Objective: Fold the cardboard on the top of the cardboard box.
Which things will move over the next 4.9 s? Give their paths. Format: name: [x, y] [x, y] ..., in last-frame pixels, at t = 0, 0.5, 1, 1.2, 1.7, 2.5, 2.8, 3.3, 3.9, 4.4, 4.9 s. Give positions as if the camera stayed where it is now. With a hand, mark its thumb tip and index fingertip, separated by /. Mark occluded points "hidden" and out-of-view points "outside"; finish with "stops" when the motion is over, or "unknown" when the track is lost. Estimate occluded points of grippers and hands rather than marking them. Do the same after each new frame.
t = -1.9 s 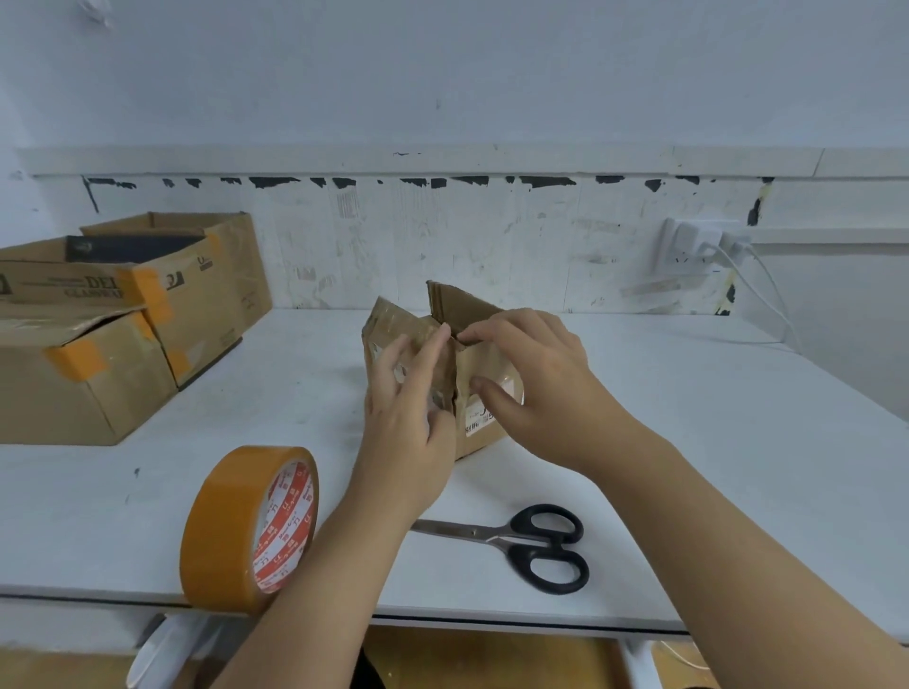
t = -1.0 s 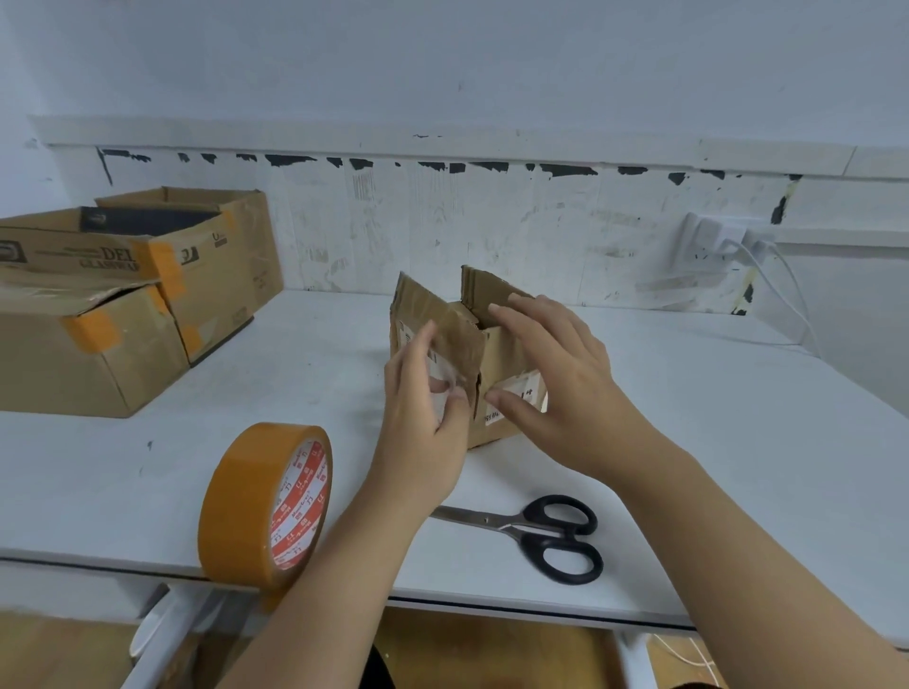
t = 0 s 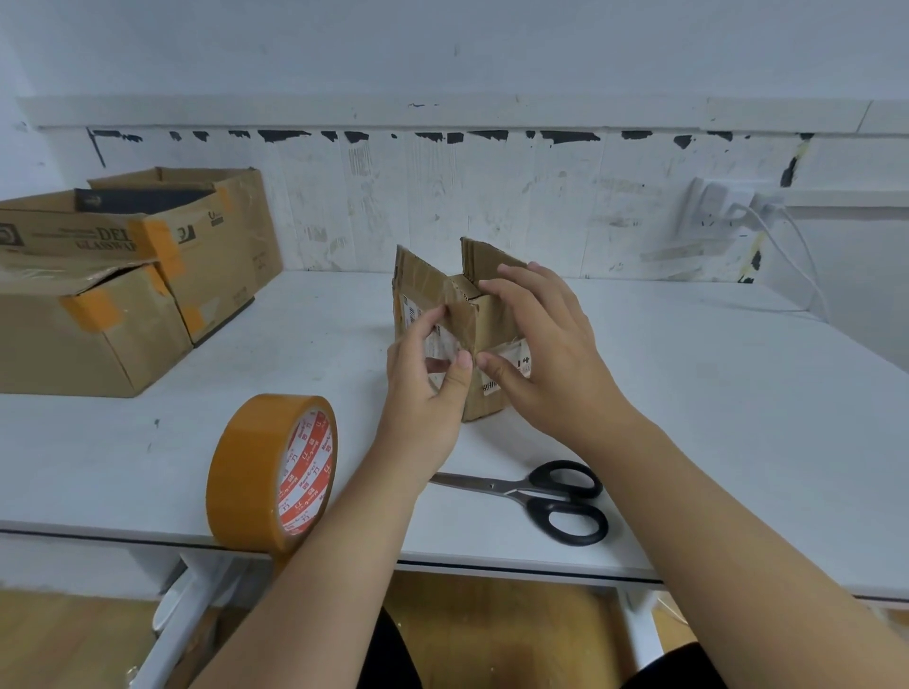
small open cardboard box with white labels: [463, 331] [465, 332] [467, 331] [466, 330] [468, 331] [467, 329] [467, 330] [475, 328] [480, 325] [480, 325] [489, 325]
left hand: [468, 349]/[452, 304] [466, 350]/[450, 303] [463, 352]/[442, 302] [457, 351]/[443, 301] [460, 353]/[447, 299] [456, 372]/[447, 301] [458, 376]/[446, 301] [464, 371]/[446, 299] [473, 355]/[460, 312] [470, 354]/[470, 352] [486, 381]/[490, 365]
right hand: [479, 353]/[488, 283] [479, 355]/[491, 284] [480, 354]/[489, 284] [476, 352]/[491, 281] [472, 353]/[488, 289] [477, 374]/[489, 287] [477, 379]/[489, 286] [478, 373]/[499, 277] [490, 347]/[501, 287] [489, 346]/[497, 289] [522, 308]/[513, 307]

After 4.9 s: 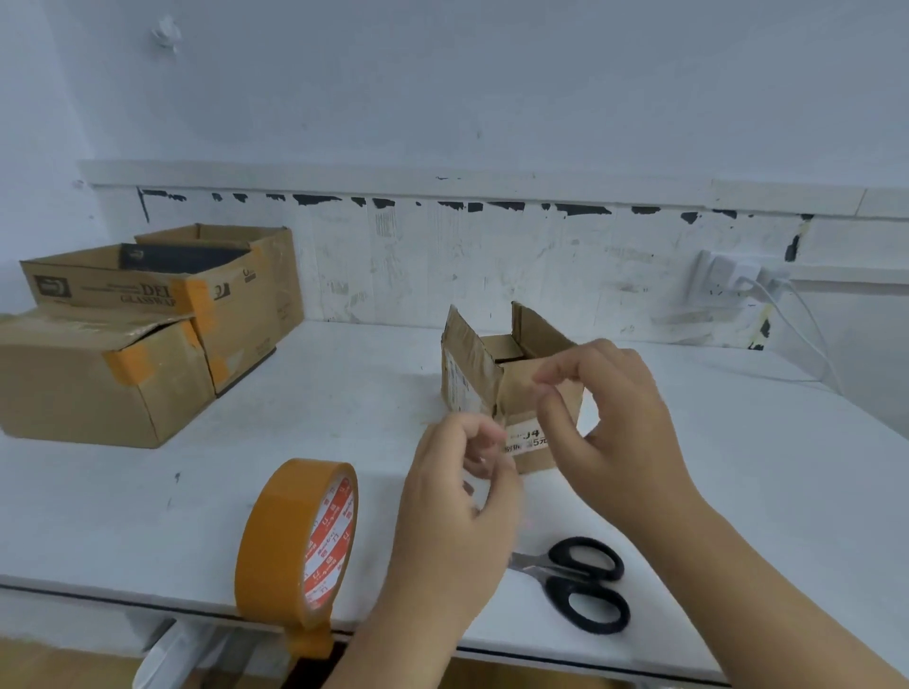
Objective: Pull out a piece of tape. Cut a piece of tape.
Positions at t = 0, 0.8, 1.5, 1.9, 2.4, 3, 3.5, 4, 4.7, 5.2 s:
roll of orange tape: [297, 543] [301, 536] [307, 540] [306, 528] [303, 516] [312, 514] [304, 518] [301, 529] [293, 544] [293, 544]
short strip of orange tape: hidden hidden [297, 653] [294, 655] [266, 677] outside [317, 649] [318, 655] [312, 663] [308, 666]
left hand: [510, 456]/[515, 443] [298, 658]/[317, 629] [306, 645]/[326, 677] [294, 671]/outside outside outside [324, 657]/outside [323, 665]/outside [315, 679]/outside [317, 684]/outside
right hand: [546, 386]/[536, 383] [253, 620]/[270, 573] [279, 610]/[320, 602] [283, 590]/[321, 587] [285, 583]/[322, 584] [291, 591]/[314, 591] [294, 596]/[304, 586] [298, 610]/[305, 544] [471, 565]/[467, 551] [560, 594]/[566, 591]

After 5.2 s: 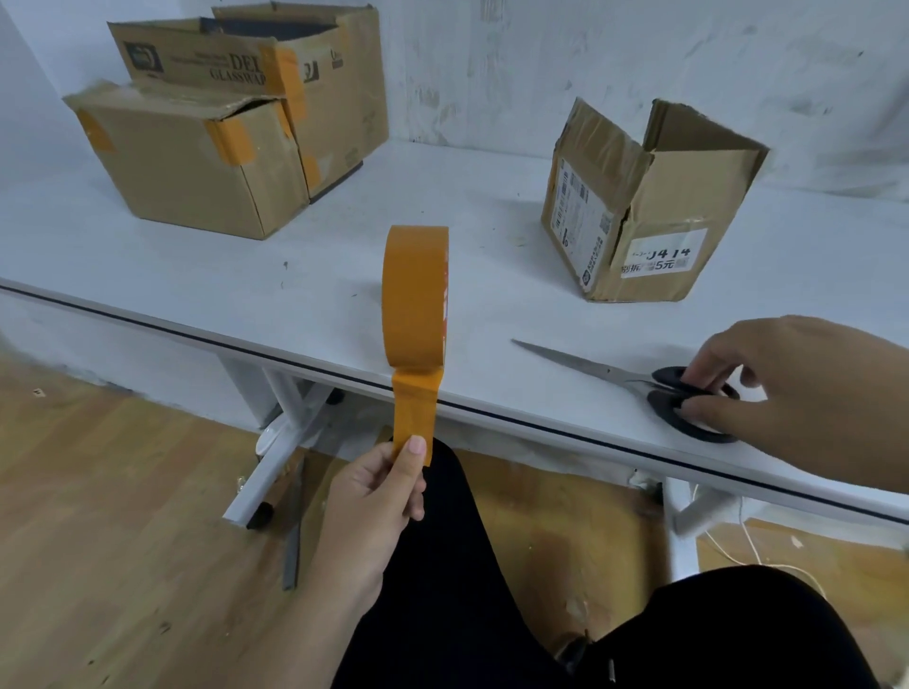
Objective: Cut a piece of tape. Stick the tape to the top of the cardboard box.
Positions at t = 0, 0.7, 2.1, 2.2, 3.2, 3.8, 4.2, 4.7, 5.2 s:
black-handled scissors: [648, 386] [557, 453] [514, 438] [511, 436] [542, 438] [567, 408] [582, 391] [599, 371] [599, 371]
short strip of orange tape: [413, 428] [407, 434] [404, 434] [404, 434] [354, 452] [450, 416] [533, 386] [669, 336] [693, 287]
left hand: [422, 440]/[426, 479] [412, 449]/[414, 488] [416, 433]/[415, 480] [416, 434]/[413, 480] [372, 449]/[364, 489] unknown
right hand: [670, 402]/[680, 400] [560, 455]/[590, 466] [527, 445]/[572, 462] [523, 441]/[565, 456] [559, 435]/[582, 435] unknown

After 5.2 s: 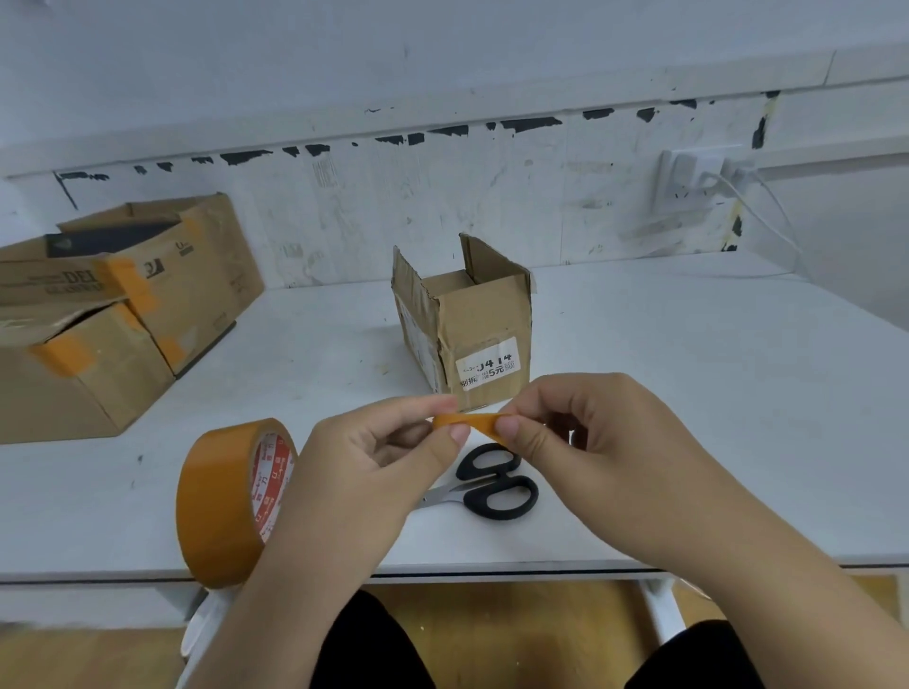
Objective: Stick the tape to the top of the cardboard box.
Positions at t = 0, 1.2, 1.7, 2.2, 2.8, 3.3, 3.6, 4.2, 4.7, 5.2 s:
short strip of orange tape: [467, 423] [449, 373] [450, 360] [448, 369] [450, 368] [447, 370] [443, 368] stops
left hand: [472, 429]/[475, 399] [424, 358]/[430, 373] [428, 357]/[438, 357] [427, 362]/[435, 364] [426, 361]/[435, 369] [422, 361]/[431, 372] [422, 354]/[431, 365] [428, 348]/[434, 350] [429, 345]/[411, 332] [414, 346]/[419, 346]
right hand: [491, 415]/[496, 452] [472, 359]/[471, 384] [476, 354]/[464, 356] [473, 361]/[473, 364] [478, 362]/[475, 357] [474, 367]/[474, 366] [471, 363]/[473, 362] [471, 359]/[479, 362] [479, 352]/[487, 359] [478, 352]/[485, 359]

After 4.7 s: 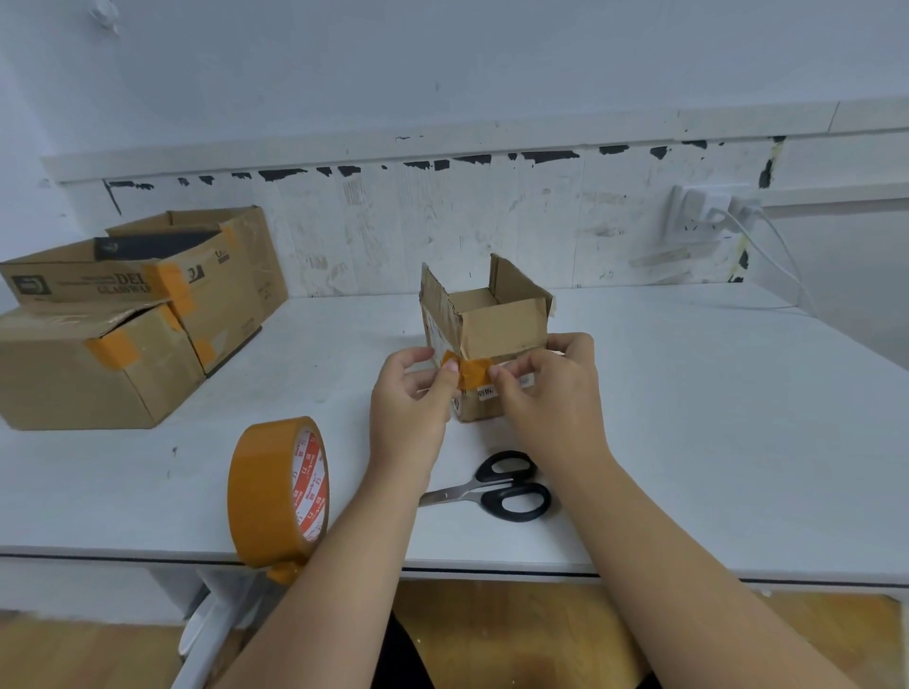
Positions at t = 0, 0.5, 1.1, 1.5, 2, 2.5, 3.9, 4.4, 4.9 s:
left hand: [450, 358]/[434, 344] [436, 358]/[441, 357] [449, 350]/[450, 358] [462, 363]/[461, 353] [467, 374]/[464, 362] [463, 381]/[474, 371] [472, 379]/[465, 371] [464, 373]/[465, 378] [470, 368]/[459, 361]
right hand: [496, 366]/[502, 373] [495, 366]/[501, 373] [494, 367]/[502, 374] [473, 364]/[506, 376] [471, 364]/[536, 343] [470, 369]/[529, 344] [489, 379]/[525, 343] [483, 371]/[524, 346] [476, 362]/[527, 346]

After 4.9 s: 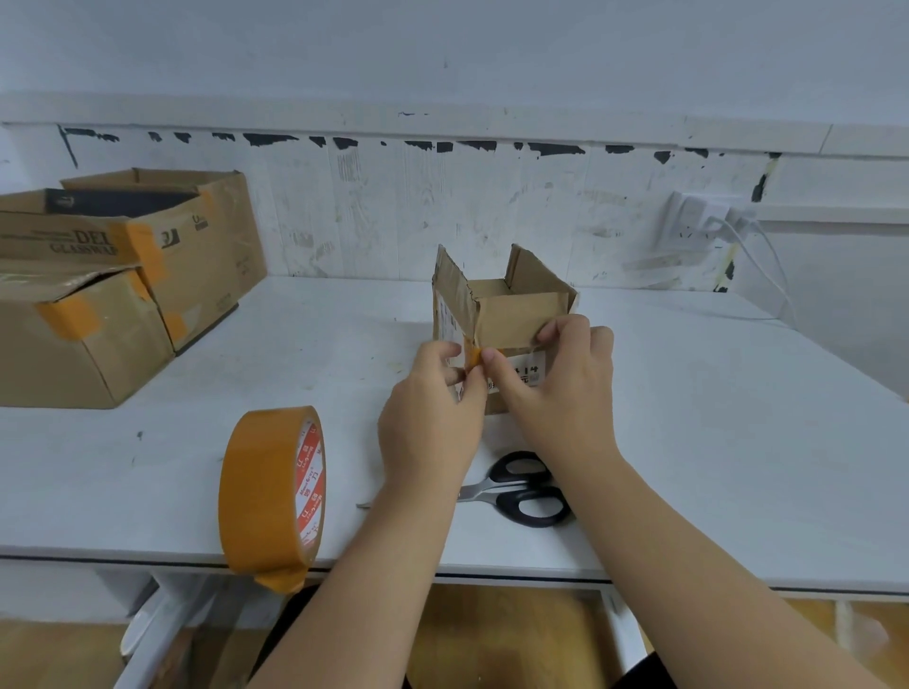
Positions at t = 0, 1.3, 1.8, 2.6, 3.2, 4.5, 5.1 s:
short strip of orange tape: [477, 357] [478, 361] [457, 360] [436, 342] stops
left hand: [480, 360]/[467, 352] [478, 365]/[465, 368] [448, 361]/[445, 363] [478, 360]/[438, 318] [476, 358]/[445, 318] [480, 374]/[441, 310] [478, 378]/[437, 313]
right hand: [486, 354]/[538, 340] [494, 374]/[534, 342] [523, 362]/[525, 355] [506, 362]/[516, 289] [506, 352]/[524, 288] [494, 374]/[519, 286] [488, 381]/[518, 286]

